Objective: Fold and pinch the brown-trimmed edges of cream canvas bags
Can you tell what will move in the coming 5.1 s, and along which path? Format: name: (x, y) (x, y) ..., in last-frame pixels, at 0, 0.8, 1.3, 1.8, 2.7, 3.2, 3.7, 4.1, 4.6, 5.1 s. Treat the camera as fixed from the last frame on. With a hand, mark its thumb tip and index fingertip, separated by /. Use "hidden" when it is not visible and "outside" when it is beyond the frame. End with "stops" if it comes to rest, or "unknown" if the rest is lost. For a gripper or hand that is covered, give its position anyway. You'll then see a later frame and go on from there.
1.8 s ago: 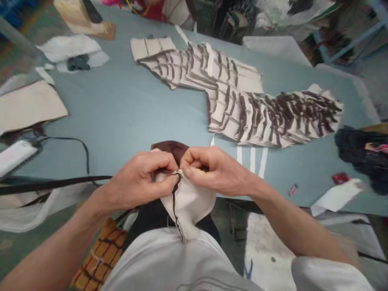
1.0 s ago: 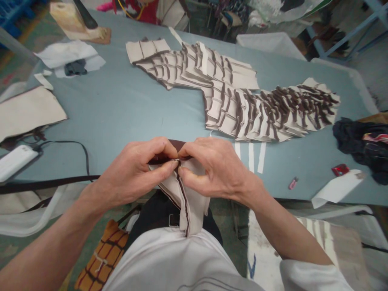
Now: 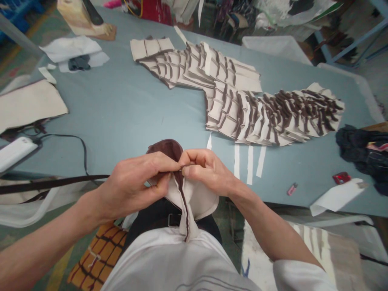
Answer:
cream canvas bag with brown trim: (187, 192) (177, 194) (171, 195) (178, 197) (174, 184) (167, 174) (169, 158) (177, 146) (176, 155) (178, 153)
left hand: (164, 172)/(178, 172) (178, 174)/(160, 183) (165, 171)/(157, 180) (171, 173)/(159, 187) (166, 155)/(157, 171) (134, 133)/(125, 154) (135, 119)/(122, 141) (161, 143)/(155, 141) (180, 139)/(170, 144) (172, 143)/(169, 152)
right hand: (184, 174)/(184, 175) (184, 176)/(183, 180) (179, 174)/(175, 178) (163, 172)/(187, 176) (162, 144)/(186, 155) (191, 140)/(197, 150) (190, 94)/(199, 120) (165, 111)/(187, 126) (167, 131)/(183, 136) (169, 131)/(178, 134)

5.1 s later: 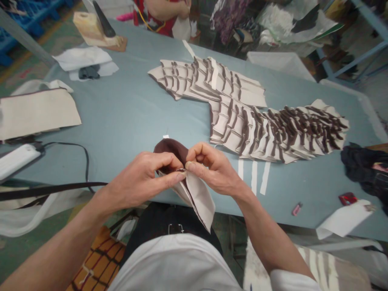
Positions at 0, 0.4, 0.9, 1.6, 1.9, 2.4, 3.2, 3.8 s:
cream canvas bag with brown trim: (189, 186) (180, 193) (176, 192) (174, 195) (170, 201) (172, 199) (173, 198) (175, 163)
left hand: (183, 173)/(178, 180) (177, 173)/(174, 179) (165, 176)/(173, 176) (165, 171)/(163, 178) (168, 183)/(161, 187) (170, 178)/(162, 183) (168, 178)/(161, 184) (167, 178)/(162, 187)
right hand: (182, 165)/(190, 164) (172, 184)/(182, 176) (173, 176)/(178, 180) (168, 173)/(178, 179) (162, 184)/(177, 188) (174, 177)/(175, 184) (174, 171)/(173, 175) (167, 171)/(165, 170)

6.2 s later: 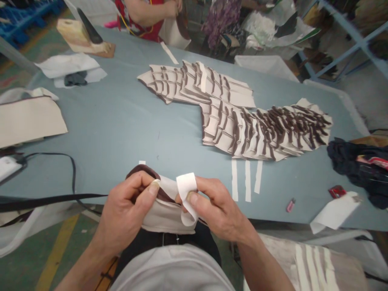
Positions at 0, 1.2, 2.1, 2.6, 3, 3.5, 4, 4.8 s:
cream canvas bag with brown trim: (164, 206) (168, 205) (166, 195) (161, 178) (156, 173) (152, 175) (154, 180) (156, 181)
white fabric strip: (187, 194) (157, 178) (153, 173) (180, 136) (192, 157) (156, 168) (156, 168) (158, 165)
left hand: (159, 183)/(156, 199) (171, 180)/(166, 188) (167, 173)/(163, 180) (148, 162)/(147, 175) (144, 155)/(146, 167) (146, 154)/(150, 171) (151, 158)/(148, 179) (149, 156)/(149, 177)
right hand: (186, 196)/(174, 211) (166, 188)/(160, 176) (154, 173)/(151, 176) (195, 134)/(195, 137) (190, 142)/(194, 152) (159, 163)/(157, 170) (157, 163)/(161, 167) (157, 161)/(161, 166)

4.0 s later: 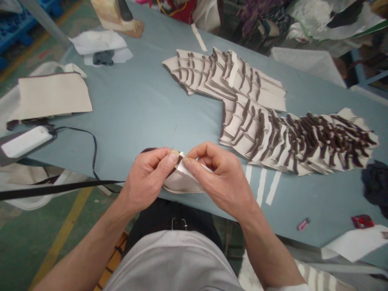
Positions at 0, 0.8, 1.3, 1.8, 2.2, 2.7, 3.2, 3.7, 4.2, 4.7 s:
cream canvas bag with brown trim: (179, 178) (180, 179) (179, 179) (178, 177) (170, 167) (171, 181) (184, 208) (180, 220) (174, 217) (189, 214)
white fabric strip: (187, 167) (186, 164) (184, 162) (183, 165) (189, 184) (227, 223) (200, 205) (189, 223) (190, 216) (194, 216)
left hand: (179, 154)/(172, 175) (177, 151)/(172, 173) (178, 166)/(178, 162) (177, 165)/(179, 165) (175, 167)/(177, 170) (195, 197)/(206, 211) (182, 182)/(187, 189) (179, 190)/(178, 201) (182, 189)/(183, 194) (178, 182)/(188, 185)
right hand: (184, 160)/(187, 165) (184, 158)/(185, 163) (180, 156)/(184, 162) (179, 157)/(184, 163) (176, 158)/(183, 169) (181, 165)/(187, 172) (188, 208)/(182, 155) (184, 187)/(213, 199) (192, 186)/(201, 193) (183, 201)/(206, 195)

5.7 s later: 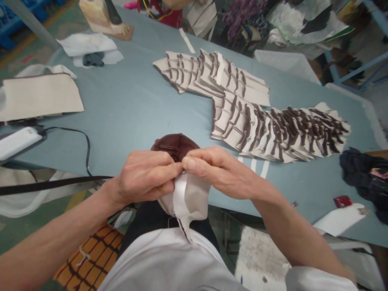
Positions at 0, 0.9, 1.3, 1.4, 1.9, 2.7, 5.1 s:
cream canvas bag with brown trim: (183, 190) (181, 201) (182, 202) (182, 204) (190, 210) (176, 183) (32, 90)
white fabric strip: (181, 202) (180, 217) (183, 221) (185, 228) (185, 267) (126, 170) hidden
left hand: (169, 174)/(173, 183) (178, 173)/(163, 185) (172, 169)/(167, 180) (172, 175)/(169, 186) (186, 214)/(159, 227) (104, 139)/(114, 163) unknown
right hand: (174, 171)/(204, 180) (167, 185)/(195, 192) (183, 179)/(197, 192) (188, 184)/(201, 197) (185, 203)/(203, 219) (174, 139)/(175, 138) (165, 172)/(165, 179)

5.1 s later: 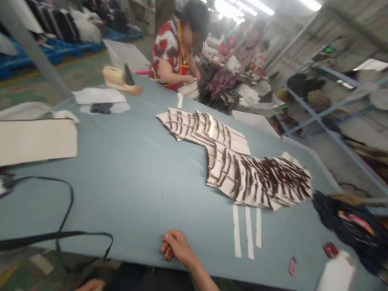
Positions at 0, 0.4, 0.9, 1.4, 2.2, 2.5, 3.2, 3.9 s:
overlapping row of cream canvas bags: (258, 179) (258, 179) (255, 175) (251, 177) (245, 181) (248, 179) (254, 179) (254, 179)
right hand: (162, 228)/(161, 239) (208, 195)/(206, 195) (229, 166)/(230, 163) unknown

